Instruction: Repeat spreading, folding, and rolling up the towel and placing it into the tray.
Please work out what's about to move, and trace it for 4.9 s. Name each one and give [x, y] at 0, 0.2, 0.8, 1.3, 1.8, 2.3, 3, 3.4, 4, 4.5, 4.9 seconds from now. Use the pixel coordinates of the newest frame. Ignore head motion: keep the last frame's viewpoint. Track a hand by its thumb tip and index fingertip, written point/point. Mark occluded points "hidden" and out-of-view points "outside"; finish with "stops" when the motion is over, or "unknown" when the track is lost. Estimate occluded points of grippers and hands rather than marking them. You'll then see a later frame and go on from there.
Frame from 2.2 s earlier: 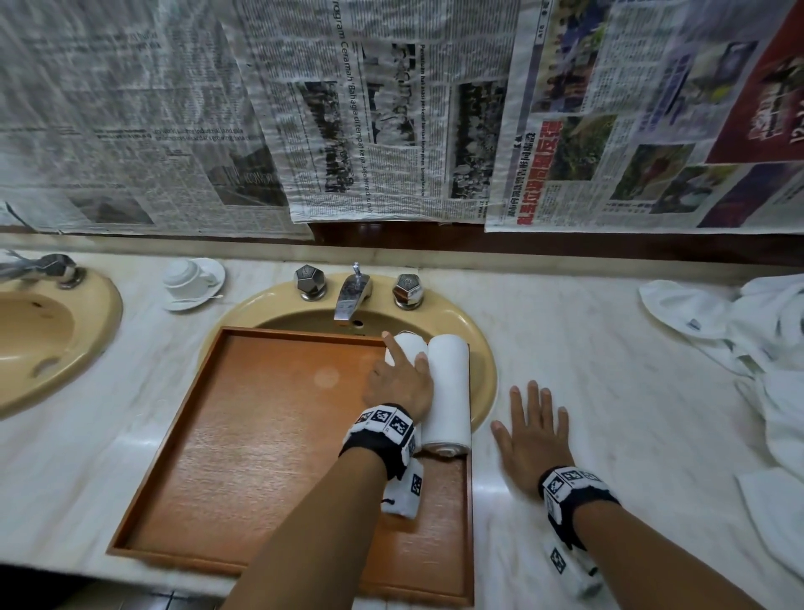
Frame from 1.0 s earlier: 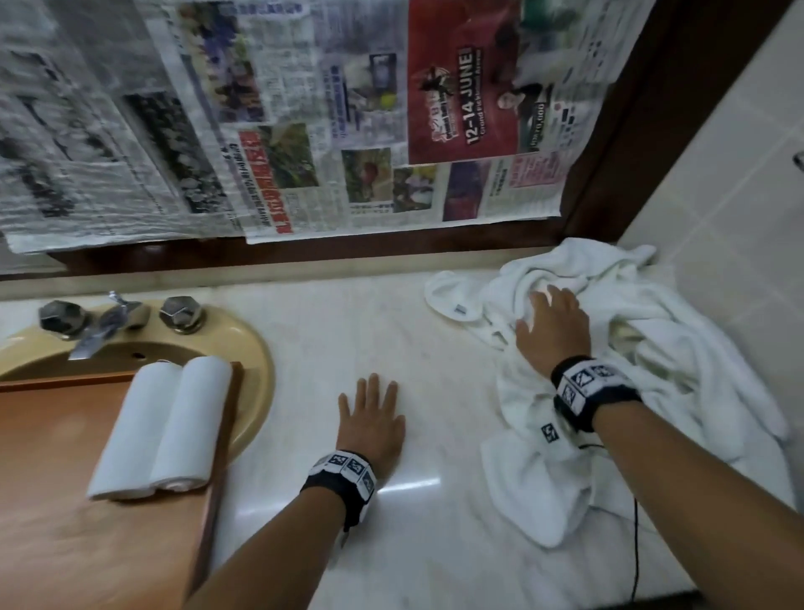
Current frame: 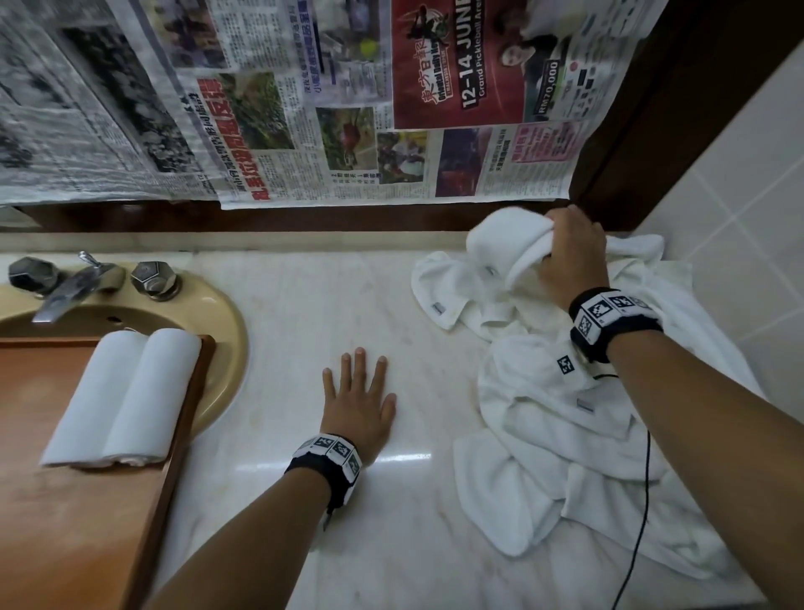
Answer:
white hand towel: [525, 254] [474, 230] [338, 392] [362, 390] [324, 431] [319, 372] [360, 363] [354, 359] [344, 343] [351, 358] [353, 357]
left hand: [390, 394]/[379, 357] [390, 394]/[379, 356] [247, 396]/[258, 391] [296, 386]/[270, 364] [276, 348]/[274, 340] [141, 232]/[156, 236] [294, 333]/[297, 323] [260, 350]/[265, 350] [286, 364]/[292, 373] [259, 395]/[230, 388] [263, 396]/[267, 400]
right hand: [555, 258]/[548, 223] [518, 208]/[510, 172] [351, 391]/[358, 369] [405, 388]/[406, 378] [312, 373]/[323, 309] [342, 310]/[352, 312] [374, 306]/[376, 292] [383, 379]/[390, 393] [365, 362]/[368, 374] [397, 369]/[408, 376] [327, 420]/[347, 443]

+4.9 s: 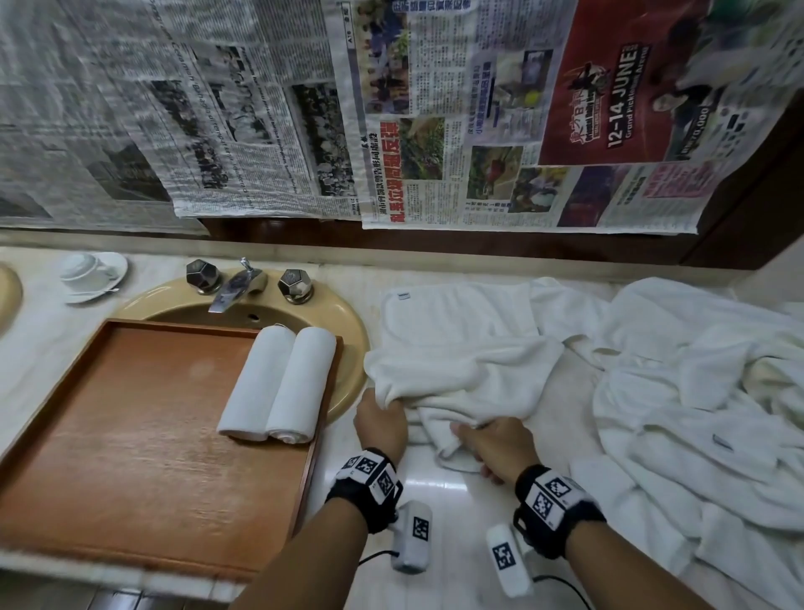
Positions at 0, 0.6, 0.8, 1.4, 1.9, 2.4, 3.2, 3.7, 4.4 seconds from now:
white hand towel: [459, 371] [465, 385] [466, 411] [454, 453] [454, 454] [457, 446] [460, 435] stops
left hand: [393, 395]/[396, 400] [392, 361]/[373, 347] [400, 436]/[375, 420] [377, 445]/[359, 433] [379, 413]/[364, 411] [371, 409]/[356, 413] [449, 364]/[427, 329] [436, 316]/[414, 288] [475, 367]/[469, 333]
right hand: [455, 424]/[471, 448] [575, 375]/[577, 370] [533, 426]/[556, 428] [525, 432]/[554, 418] [534, 423]/[567, 410] [535, 414]/[560, 400] [479, 353]/[496, 326] [491, 315]/[508, 291] [476, 367]/[487, 333]

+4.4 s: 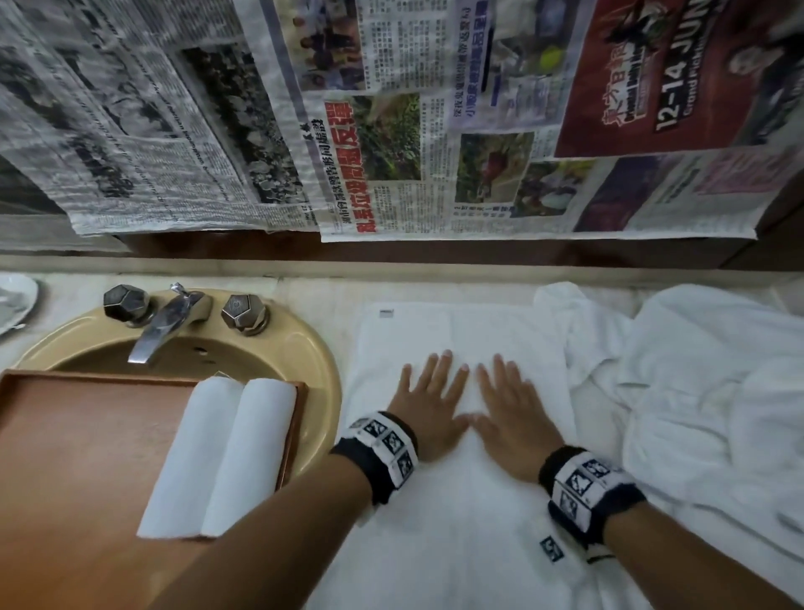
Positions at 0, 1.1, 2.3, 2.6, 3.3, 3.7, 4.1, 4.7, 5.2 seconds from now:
white hand towel: [459, 453] [459, 453] [459, 453] [459, 453] [432, 457] [452, 463] [455, 461] [445, 459] [440, 448]
left hand: [471, 413]/[463, 366] outside/[387, 538] [474, 502]/[462, 462] [561, 470]/[545, 463] [583, 422]/[551, 419] [595, 423]/[588, 427] [494, 380]/[497, 395] [386, 374]/[383, 390] [378, 378]/[376, 387]
right hand: [473, 413]/[485, 366] outside/[536, 555] [576, 432]/[566, 414] [568, 368]/[568, 372] [552, 355]/[560, 364] [587, 347]/[595, 355] [493, 303]/[500, 308] [452, 331]/[452, 308] [448, 319]/[443, 307]

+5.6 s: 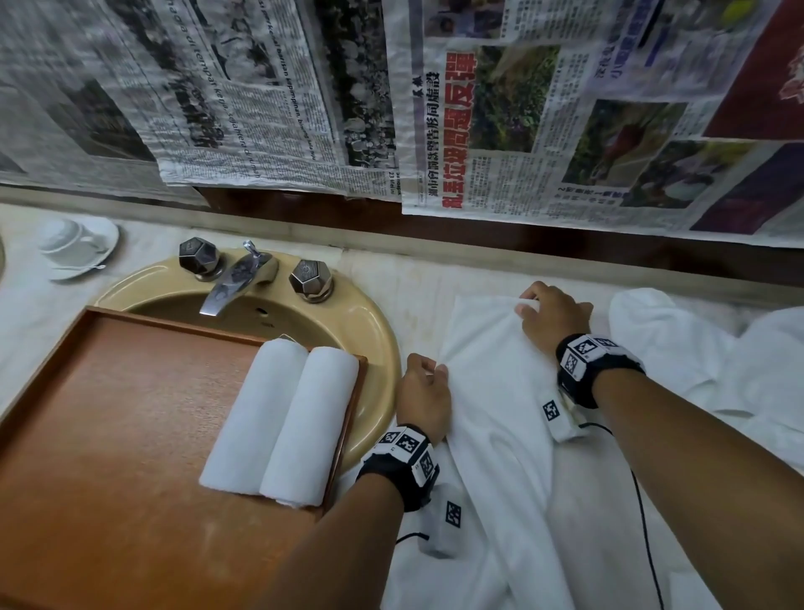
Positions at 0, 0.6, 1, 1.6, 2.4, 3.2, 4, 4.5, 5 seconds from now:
white hand towel: [492, 447] [482, 504] [469, 533] [478, 556] [480, 535] [478, 516] [486, 476] [501, 467] [496, 506]
left hand: [438, 362]/[436, 370] [426, 445]/[410, 436] [422, 478]/[410, 460] [409, 459]/[430, 465] [417, 464]/[412, 477] [501, 444]/[515, 397] [476, 410]/[484, 366] [490, 352]/[488, 318] [425, 498]/[409, 480]
right hand: [526, 306]/[524, 306] [492, 469]/[501, 475] [495, 540]/[499, 533] [441, 547]/[430, 555] [545, 528]/[554, 496] [496, 491]/[523, 435] [512, 405]/[525, 360] [528, 361]/[543, 337] [574, 553]/[592, 586]

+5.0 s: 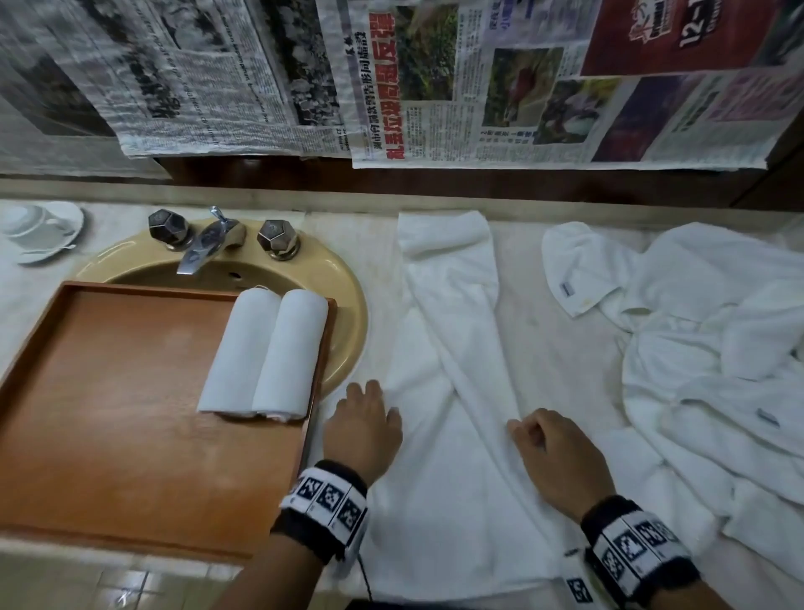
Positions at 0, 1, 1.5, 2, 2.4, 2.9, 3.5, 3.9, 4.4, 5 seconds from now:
white hand towel: [452, 402] [438, 413] [443, 411] [444, 409] [439, 408] [441, 396] [441, 396] [441, 396] [441, 406] [440, 346]
left hand: [394, 403]/[380, 393] [406, 424]/[382, 449] [400, 435]/[377, 448] [402, 430]/[390, 447] [387, 416]/[383, 434] [388, 411]/[375, 374] [447, 375]/[427, 329] [434, 337]/[416, 296] [449, 403]/[443, 359] [451, 302]/[455, 272]
right hand: [513, 424]/[527, 446] [381, 552]/[385, 495] outside/[468, 590] [459, 476]/[466, 426] [451, 469]/[461, 413] [464, 428]/[475, 386] [470, 391]/[495, 354] [478, 375]/[511, 345] [458, 415]/[472, 371] [455, 343]/[468, 306]

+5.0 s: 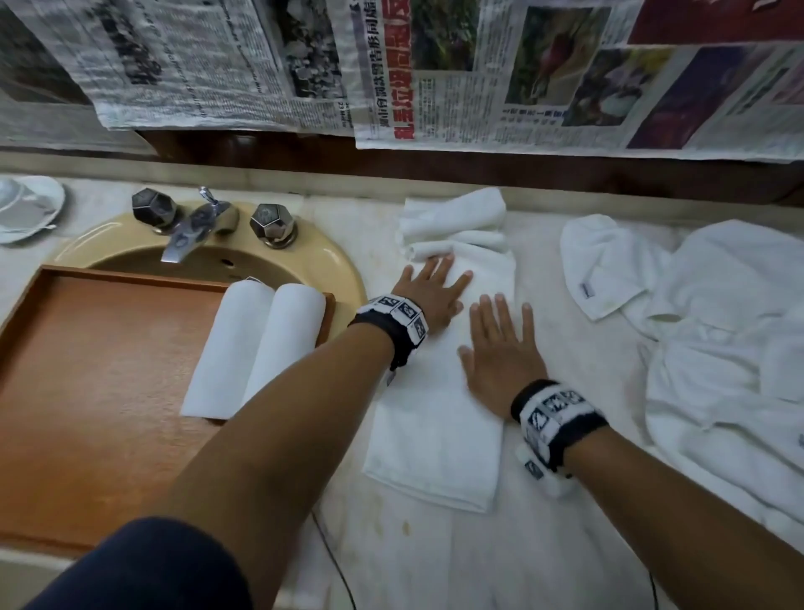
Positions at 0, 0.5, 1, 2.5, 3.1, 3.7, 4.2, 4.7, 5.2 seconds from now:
white hand towel: [446, 346] [449, 349] [449, 349] [457, 339] [454, 332] [454, 338] [453, 335] [452, 328] [452, 323]
left hand: [459, 300]/[465, 267] [458, 334]/[462, 296] [426, 431]/[417, 377] [416, 480]/[422, 481] [432, 444]/[430, 441] [431, 472]/[424, 471] [437, 436]/[436, 432] [426, 443]/[428, 442] [431, 441]/[437, 434]
right hand: [463, 346]/[478, 305] [448, 432]/[443, 384] [481, 465]/[479, 407] [481, 508]/[474, 501] [474, 444]/[468, 445] [464, 450]/[456, 445] [473, 485]/[472, 474] [469, 430]/[470, 423] [478, 450]/[469, 435]

